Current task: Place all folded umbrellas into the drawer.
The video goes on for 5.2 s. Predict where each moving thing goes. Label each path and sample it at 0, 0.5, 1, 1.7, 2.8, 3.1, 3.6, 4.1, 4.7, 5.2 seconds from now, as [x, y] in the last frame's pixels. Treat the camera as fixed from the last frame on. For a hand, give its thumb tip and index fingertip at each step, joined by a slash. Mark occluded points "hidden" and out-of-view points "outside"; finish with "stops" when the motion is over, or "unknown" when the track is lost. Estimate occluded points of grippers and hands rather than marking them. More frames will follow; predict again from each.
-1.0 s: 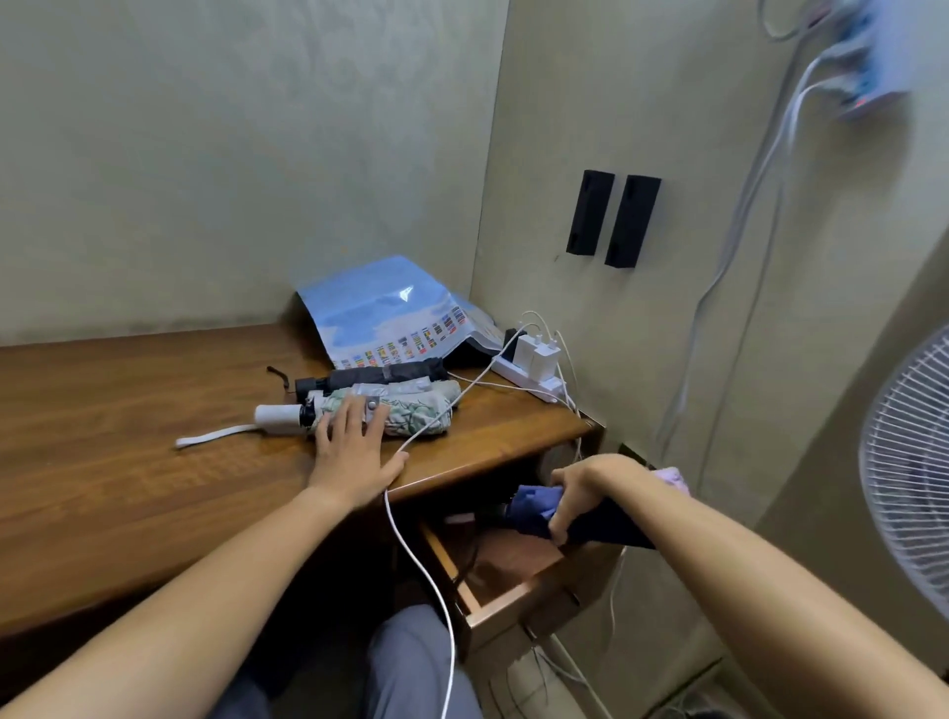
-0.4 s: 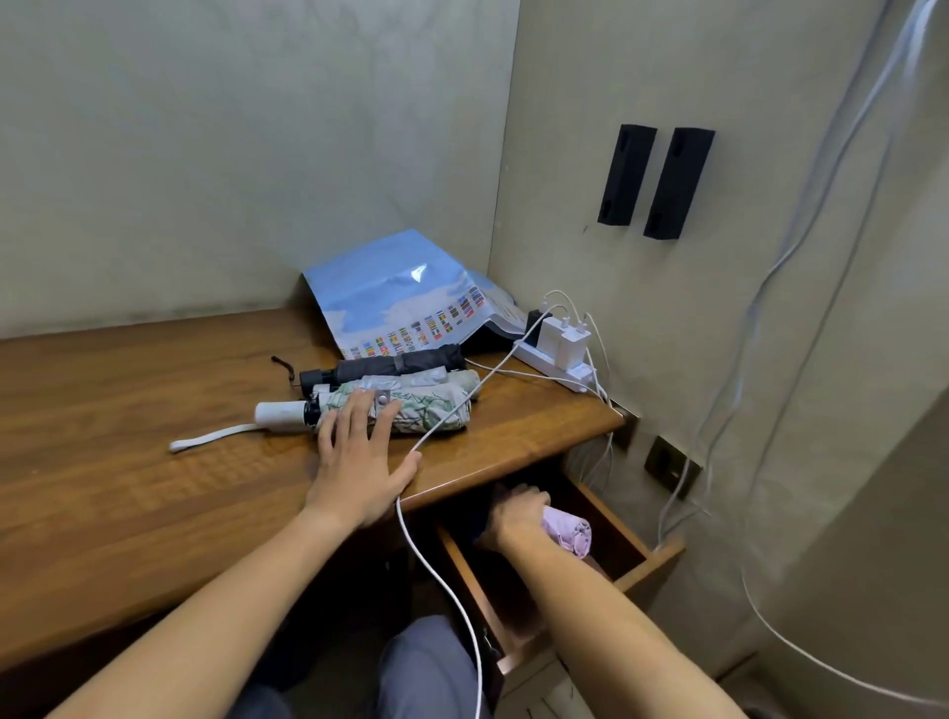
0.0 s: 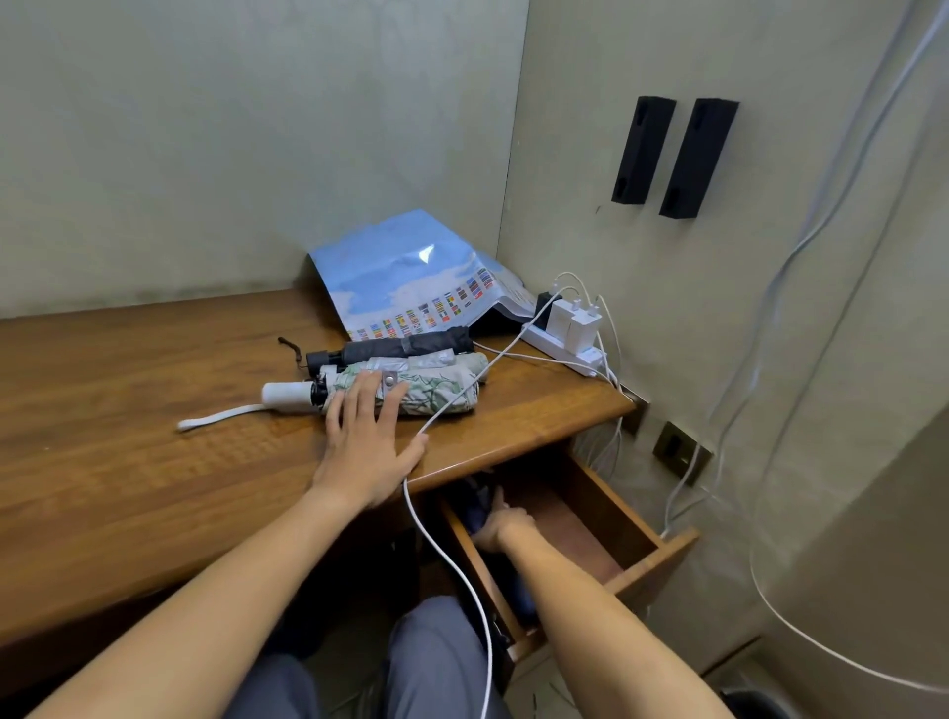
navy and lilac folded umbrella pair: [498, 556] [515, 586] [533, 592] stops
white leaf-patterned folded umbrella bunch: [393, 385] [393, 385] [393, 385] [385, 390] [523, 286] [601, 501] [690, 526] [571, 519] [571, 563] [589, 584]
left hand: [421, 432]/[402, 385] [421, 434]/[401, 385] [425, 435]/[407, 386] [354, 417]/[340, 374] [471, 455]/[480, 438] [481, 452]/[489, 435] [476, 440]/[487, 401] [481, 443]/[486, 412] [478, 438]/[483, 413] [466, 413]/[471, 392]
right hand: [450, 539]/[501, 486] [505, 582]/[505, 535] [512, 463]/[513, 482] [396, 420]/[398, 358] [491, 320]/[528, 297] [572, 513]/[587, 518] [641, 542]/[675, 544] [539, 535]/[573, 526] [553, 574]/[583, 571] [557, 532]/[577, 529]

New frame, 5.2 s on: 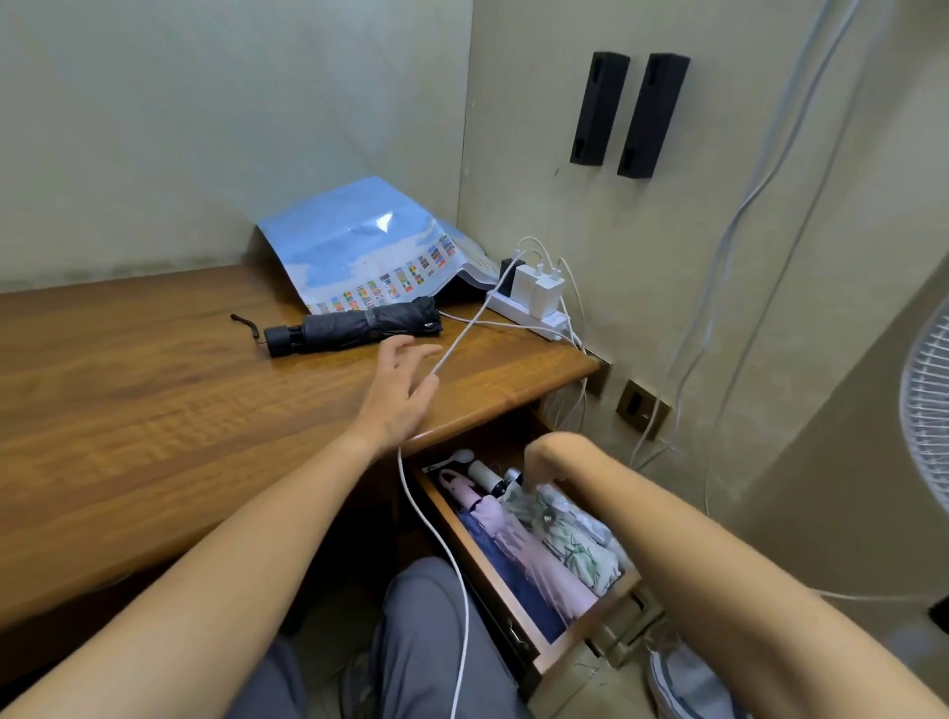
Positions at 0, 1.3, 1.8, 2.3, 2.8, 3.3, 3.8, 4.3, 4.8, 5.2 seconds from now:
black folded umbrella: [354, 326] [372, 222] [617, 436] [579, 489] [591, 496] [582, 499] [568, 484] hidden hidden hidden
wooden drawer: [546, 549] [546, 549] [546, 549] [546, 549] [546, 549] [546, 549] [551, 545] [506, 482] [482, 465] [477, 458]
left hand: [435, 379]/[439, 358] [389, 398]/[396, 362] [440, 383]/[422, 385] [442, 403]/[421, 376] [441, 401]/[421, 378] [441, 407]/[423, 378] [396, 491]/[422, 380] [388, 484]/[421, 380] [399, 474]/[416, 380] [400, 474]/[419, 380]
right hand: [530, 489]/[548, 484] [366, 252]/[385, 229] [601, 451]/[594, 448] [556, 490]/[572, 463] [579, 482]/[580, 477] [579, 516]/[590, 480] [584, 504]/[590, 527] [531, 443]/[536, 451] [457, 472]/[500, 430] [428, 471]/[497, 422]

